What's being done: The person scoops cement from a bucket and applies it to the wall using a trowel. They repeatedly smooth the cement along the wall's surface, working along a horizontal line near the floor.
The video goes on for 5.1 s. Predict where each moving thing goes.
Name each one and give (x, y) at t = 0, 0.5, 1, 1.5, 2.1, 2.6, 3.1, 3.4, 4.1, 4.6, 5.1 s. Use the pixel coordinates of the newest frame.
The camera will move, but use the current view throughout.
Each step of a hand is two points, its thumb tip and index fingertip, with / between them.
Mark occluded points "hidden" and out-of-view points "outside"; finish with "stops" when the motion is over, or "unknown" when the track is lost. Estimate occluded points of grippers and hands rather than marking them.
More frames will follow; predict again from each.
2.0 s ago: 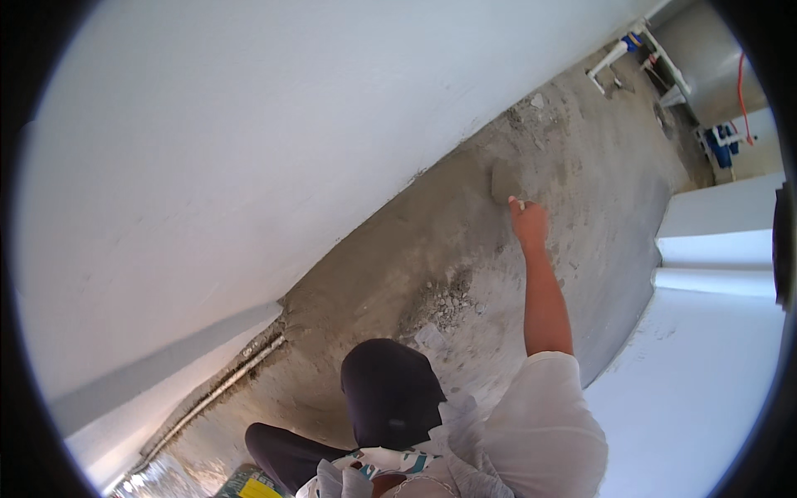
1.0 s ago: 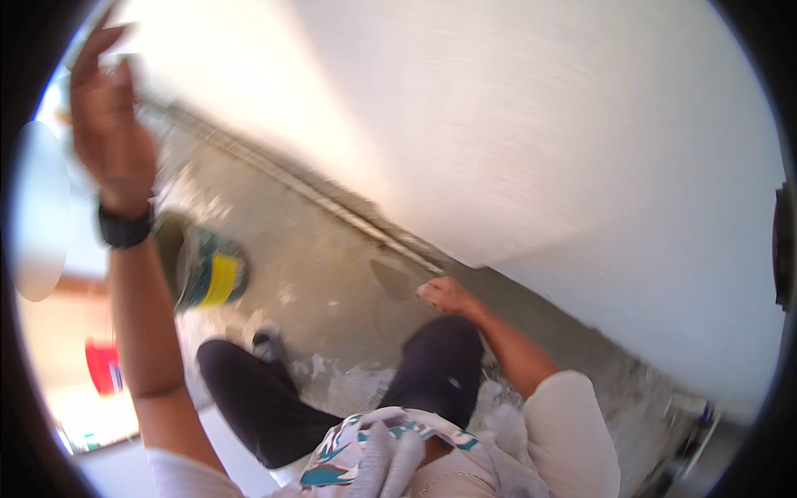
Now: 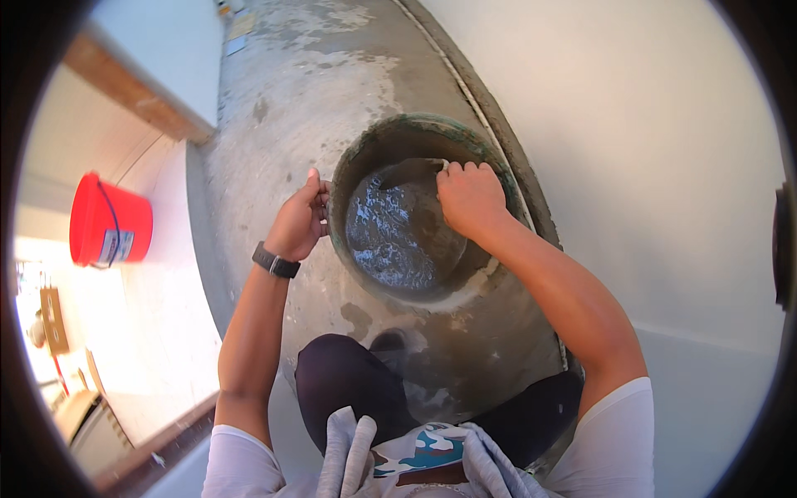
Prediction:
pointed trowel with pale handle: (426, 171) (427, 205) (448, 249) (543, 245) (573, 315) (557, 315) (564, 332) (558, 318) (531, 220) (481, 250) (539, 269)
green cement bucket with yellow label: (423, 208) (468, 209) (476, 218) (487, 221) (477, 215) (491, 225) (492, 222) (496, 230) (487, 228) (486, 227) (495, 231)
left hand: (310, 171)/(339, 189) (384, 116)/(413, 157) (397, 125)/(416, 168) (417, 104)/(435, 160) (401, 99)/(420, 150) (423, 103)/(438, 157) (424, 102)/(441, 156) (444, 106)/(455, 163) (465, 155)/(468, 170) (467, 153)/(467, 171) (471, 150)/(472, 170)
right hand: (451, 195)/(450, 184) (442, 231)/(447, 223) (465, 245)/(478, 253) (566, 250)/(569, 266) (566, 332)/(574, 334) (548, 338)/(559, 335) (554, 347)/(563, 347) (552, 339)/(560, 338) (535, 251)/(541, 240) (485, 267)/(493, 263) (562, 280)/(565, 287)

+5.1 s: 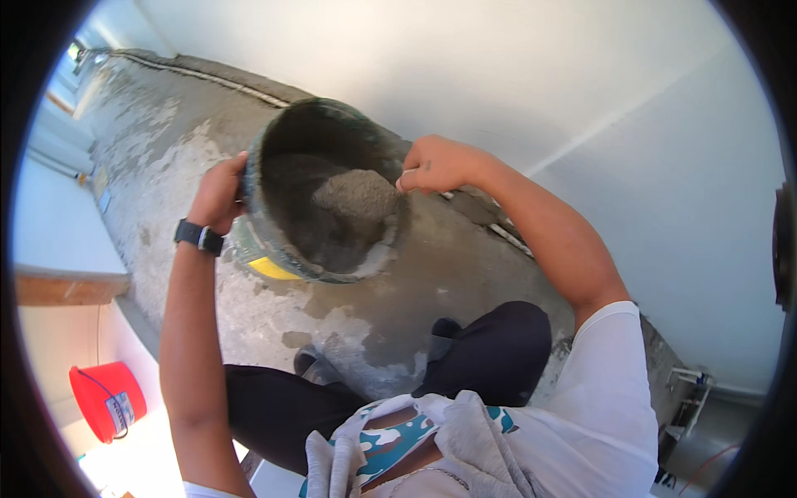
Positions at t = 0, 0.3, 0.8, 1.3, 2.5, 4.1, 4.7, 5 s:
pointed trowel with pale handle: (374, 193) (484, 205) (510, 238) (399, 190) (402, 200) (341, 182) (350, 223) (373, 203)
left hand: (244, 153)/(257, 165) (233, 160)/(257, 157) (227, 160)/(251, 162) (244, 153)/(259, 166) (244, 150)/(259, 161) (243, 153)/(257, 168) (249, 154)/(264, 166) (249, 151)/(267, 161)
right hand: (401, 185)/(420, 188) (511, 209)/(520, 221) (513, 259)/(523, 253) (438, 209)/(441, 193) (435, 195)/(446, 194) (363, 199)/(364, 191) (369, 223)/(375, 209) (401, 202)/(408, 190)

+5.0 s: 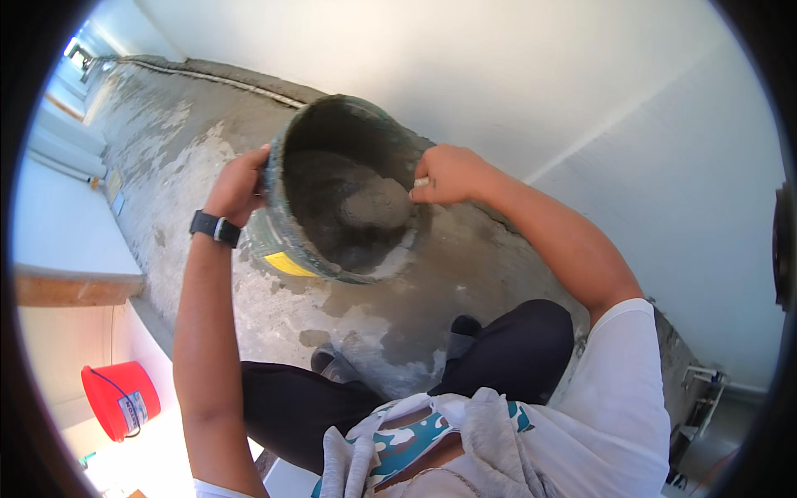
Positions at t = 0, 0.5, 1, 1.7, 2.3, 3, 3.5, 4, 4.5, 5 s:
pointed trowel with pale handle: (391, 199) (538, 223) (563, 253) (548, 253) (543, 245) (510, 217) (500, 211) (487, 201) (476, 196) (473, 188)
green cement bucket with yellow label: (341, 190) (328, 192) (299, 199) (289, 201) (295, 199) (294, 195) (299, 196) stops
left hand: (264, 149)/(282, 158) (240, 158)/(263, 153) (210, 176)/(230, 170) (204, 178)/(222, 173) (208, 177)/(227, 172) (210, 174)/(230, 169) stops
right hand: (419, 198)/(426, 185) (563, 231)/(567, 231) (561, 270)/(572, 263) (548, 272)/(556, 266) (537, 263)/(547, 257) (505, 239)/(516, 234) (496, 233)/(507, 227) (480, 221)/(492, 215) (469, 215)/(481, 209) (467, 213)/(478, 207)

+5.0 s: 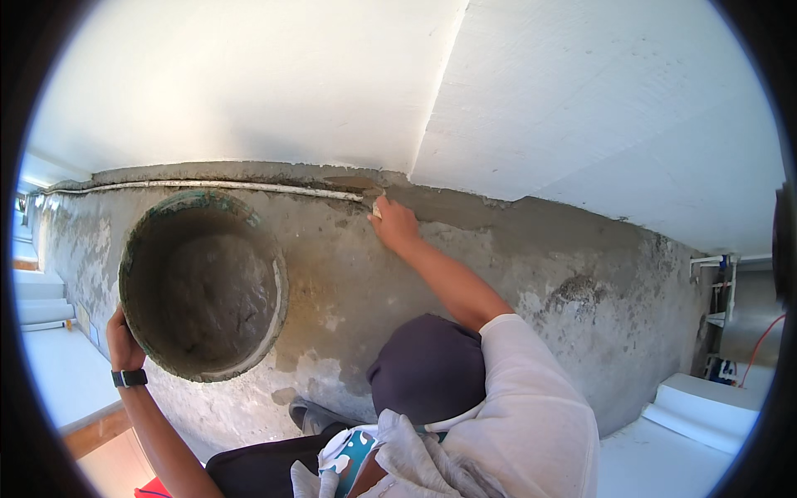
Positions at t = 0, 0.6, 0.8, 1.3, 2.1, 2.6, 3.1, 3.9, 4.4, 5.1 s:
pointed trowel with pale handle: (369, 190) (371, 194) (370, 195) (376, 195) (238, 244) (245, 316) (249, 269) (377, 172) (386, 201) (425, 225)
left hand: (125, 301)/(140, 289) (128, 300)/(141, 285) (128, 299)/(141, 284) (127, 299)/(141, 287) (135, 283)/(150, 288) (138, 277)/(152, 288) (135, 284)/(149, 283) (136, 296)/(150, 284) (133, 302)/(147, 286) (127, 305)/(140, 291)
right hand: (372, 219)/(382, 207) (372, 220)/(382, 208) (372, 220)/(382, 209) (374, 219)/(385, 209) (272, 250)/(265, 240) (253, 319)/(259, 301) (273, 249)/(291, 236) (396, 205)/(402, 187) (393, 233)/(404, 221) (438, 237)/(442, 244)

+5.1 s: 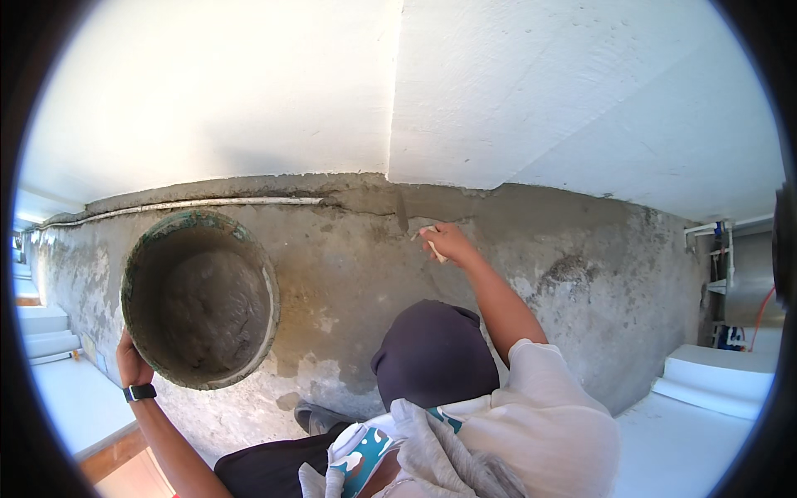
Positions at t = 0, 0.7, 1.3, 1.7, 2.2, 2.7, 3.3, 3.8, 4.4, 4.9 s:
pointed trowel with pale handle: (407, 222) (415, 212) (429, 209) (441, 213) (455, 216) (507, 222) (499, 224) (505, 221) (489, 225) (456, 221)
green cement bucket with yellow label: (199, 299) (195, 301) (192, 303) stops
right hand: (421, 232)/(426, 238) (435, 222)/(432, 234) (447, 217)/(439, 231) (458, 225)/(451, 238) (470, 231)/(463, 241) (505, 237)/(513, 243) (500, 239)/(509, 241) (500, 238)/(511, 241) (484, 239)/(492, 243) (453, 238)/(462, 240)

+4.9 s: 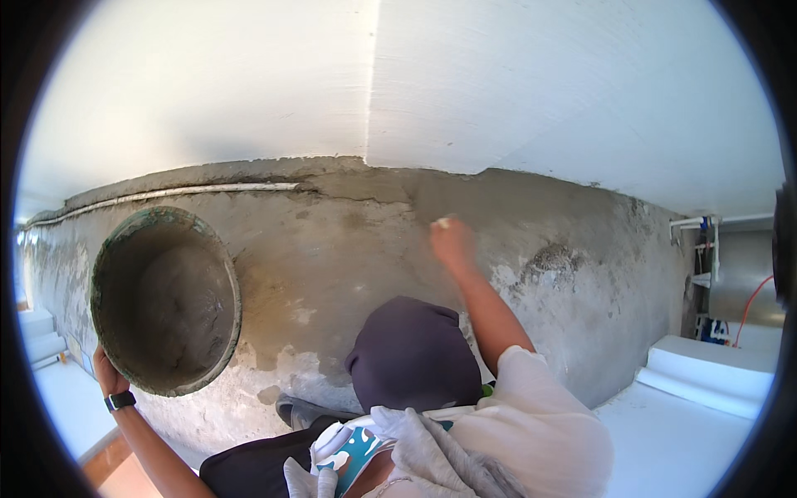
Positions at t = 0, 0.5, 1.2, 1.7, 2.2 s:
pointed trowel with pale handle: (437, 207) (422, 203) (447, 202) (370, 197) (485, 221)
left hand: (107, 337)/(117, 328) (107, 336)/(117, 325) (108, 333)/(116, 318) stops
right hand: (434, 224)/(444, 227) (413, 220)/(424, 226) (443, 216)/(455, 223) (376, 217)/(388, 220) (473, 235)/(481, 245)

